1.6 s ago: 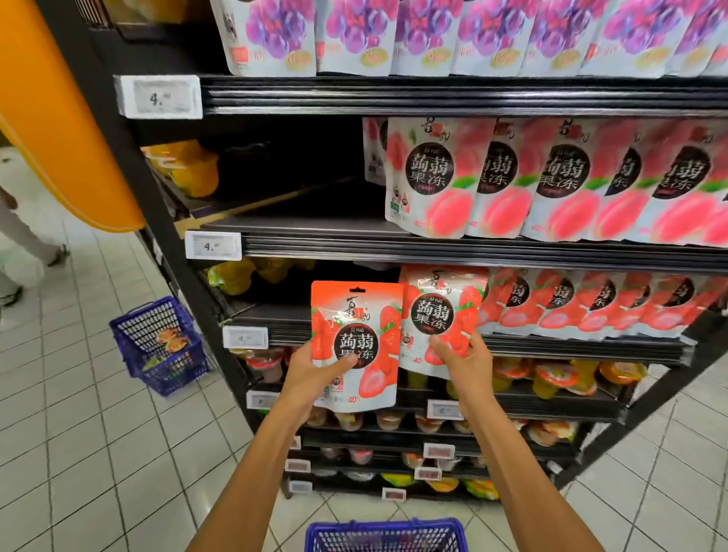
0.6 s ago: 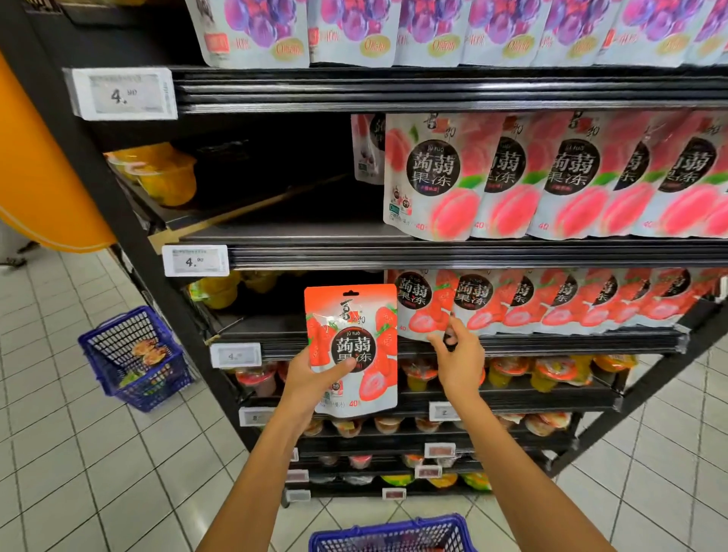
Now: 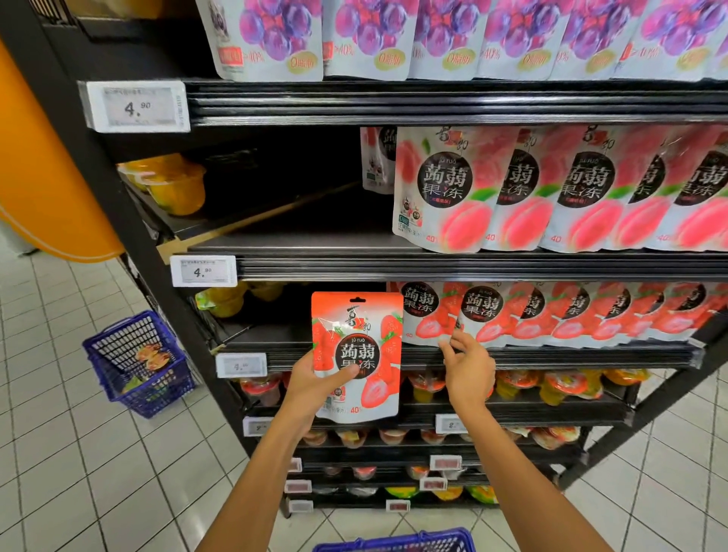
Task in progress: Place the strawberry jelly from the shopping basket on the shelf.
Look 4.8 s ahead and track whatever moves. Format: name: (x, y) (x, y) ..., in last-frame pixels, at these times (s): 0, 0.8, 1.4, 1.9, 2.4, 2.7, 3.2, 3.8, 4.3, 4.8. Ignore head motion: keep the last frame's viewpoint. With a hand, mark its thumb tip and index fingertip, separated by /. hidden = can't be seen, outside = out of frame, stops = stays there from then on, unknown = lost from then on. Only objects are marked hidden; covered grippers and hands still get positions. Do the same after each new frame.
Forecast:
red strawberry jelly pouch: (425, 307) (440, 312) stops
red strawberry jelly pouch: (357, 355) (376, 329) (370, 310) (379, 310) (394, 315) stops
left hand: (357, 370)/(346, 352) (360, 336)/(339, 313) (365, 348)/(355, 313) (373, 352)/(363, 317) (386, 356)/(373, 319) (385, 352)/(377, 319) (383, 443)/(393, 428) outside outside outside
right hand: (446, 340)/(452, 334) (398, 336)/(405, 323) (402, 332)/(404, 318) (430, 338)/(434, 329) (464, 334)/(461, 336) (468, 330)/(465, 334) (453, 434)/(452, 437) outside outside outside

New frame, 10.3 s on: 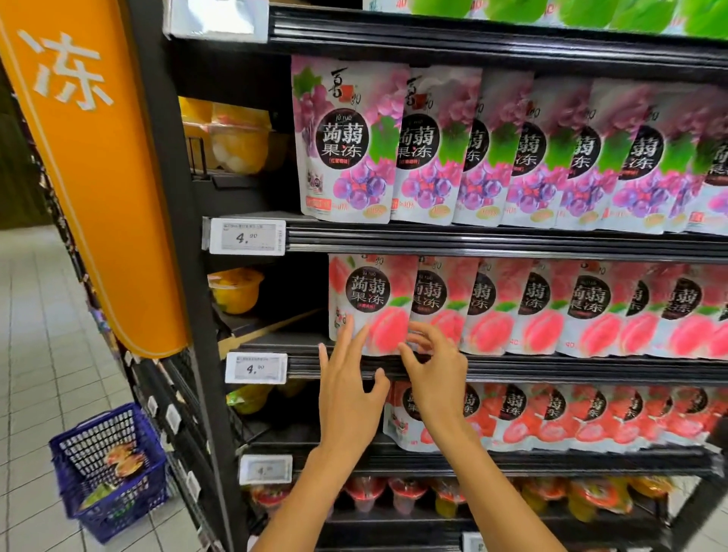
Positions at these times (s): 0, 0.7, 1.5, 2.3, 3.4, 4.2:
pink peach jelly pouch: hidden hidden hidden outside outside (435, 478)
pink peach jelly pouch: hidden hidden outside outside outside (546, 448)
left hand: (380, 369)/(367, 321) (390, 371)/(378, 323) outside outside outside (479, 531)/(429, 457)
right hand: (400, 344)/(406, 324) (413, 342)/(419, 329) outside outside outside (545, 511)/(544, 488)

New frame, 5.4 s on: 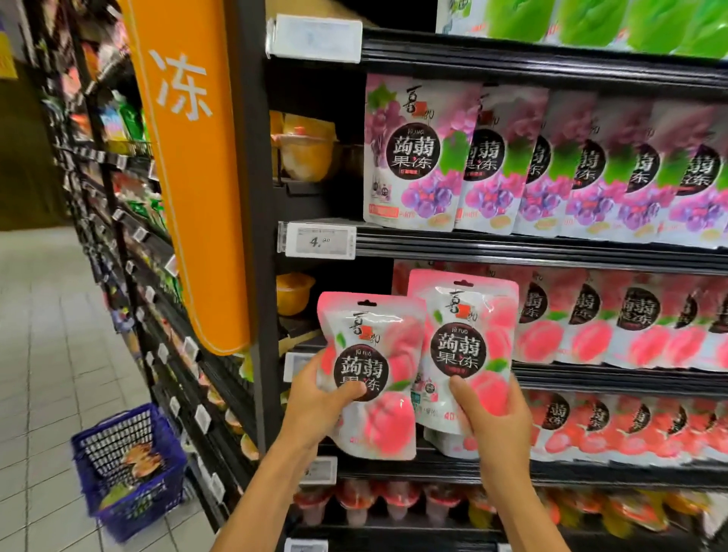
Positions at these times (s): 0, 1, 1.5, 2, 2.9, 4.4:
pink peach jelly pouch: (366, 373) (346, 374) (343, 380) (338, 378) (340, 366) (363, 306)
pink peach jelly pouch: (462, 351) (401, 294) (395, 300) (394, 303) (408, 297) (408, 297)
left hand: (369, 384)/(355, 352) (348, 391)/(337, 356) (345, 399)/(334, 367) (341, 393)/(327, 363) (342, 381)/(332, 357) (367, 337)/(350, 299)
right hand: (454, 384)/(473, 358) (398, 318)/(424, 302) (391, 344)/(424, 321) (395, 344)/(426, 320) (421, 347)/(430, 340) (388, 329)/(396, 310)

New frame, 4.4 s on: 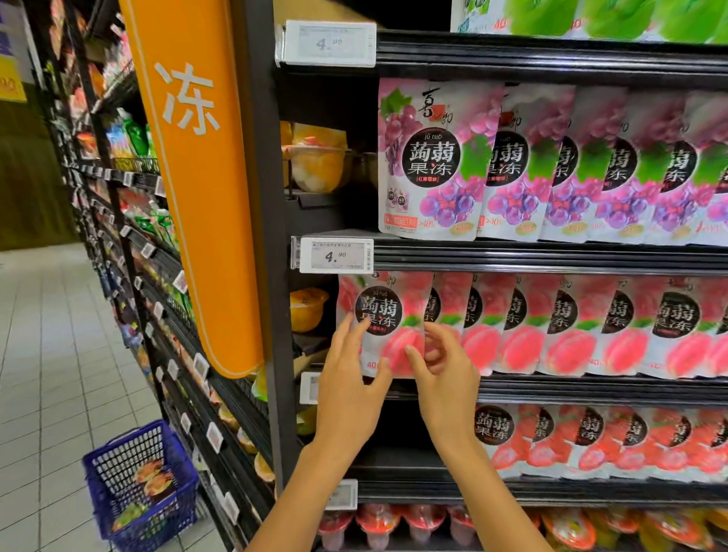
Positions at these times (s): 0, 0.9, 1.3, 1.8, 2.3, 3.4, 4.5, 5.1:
left hand: (388, 355)/(368, 315) (401, 374)/(401, 324) (396, 365)/(381, 316) (421, 354)/(396, 320) (520, 386)/(516, 348) (578, 437)/(579, 377) (641, 425)/(651, 375) (633, 420)/(643, 376)
right hand: (409, 345)/(417, 325) (453, 347)/(453, 351) (462, 349)/(462, 349) (502, 349)/(499, 354) (551, 354)/(549, 356) (668, 359)/(666, 358) (710, 355)/(702, 356) outside

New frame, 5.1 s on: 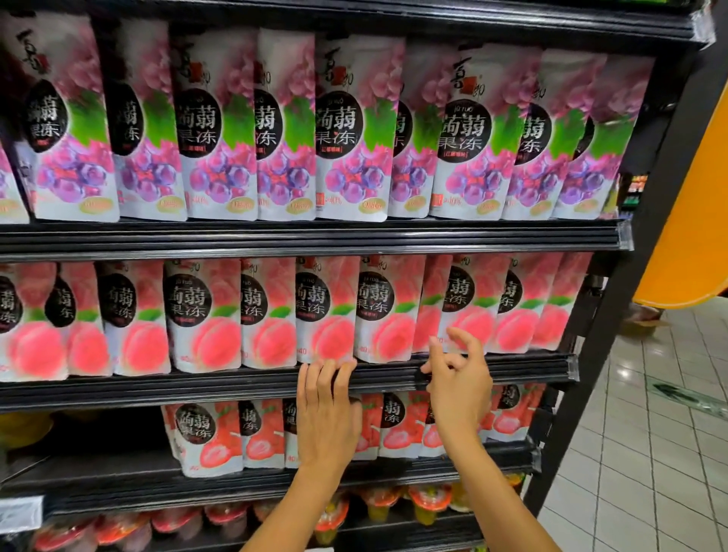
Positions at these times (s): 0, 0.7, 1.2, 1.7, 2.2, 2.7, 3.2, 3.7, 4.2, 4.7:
left hand: (348, 404)/(345, 359) (349, 396)/(342, 359) (346, 395)/(337, 360) (347, 395)/(338, 361) (346, 394)/(337, 359) (347, 395)/(344, 356) outside outside outside outside
right hand: (437, 335)/(445, 329) (437, 327)/(430, 333) (480, 329)/(495, 326) (503, 327)/(499, 330) (519, 327)/(535, 322) (547, 330)/(554, 325) (388, 538)/(388, 537) outside outside outside

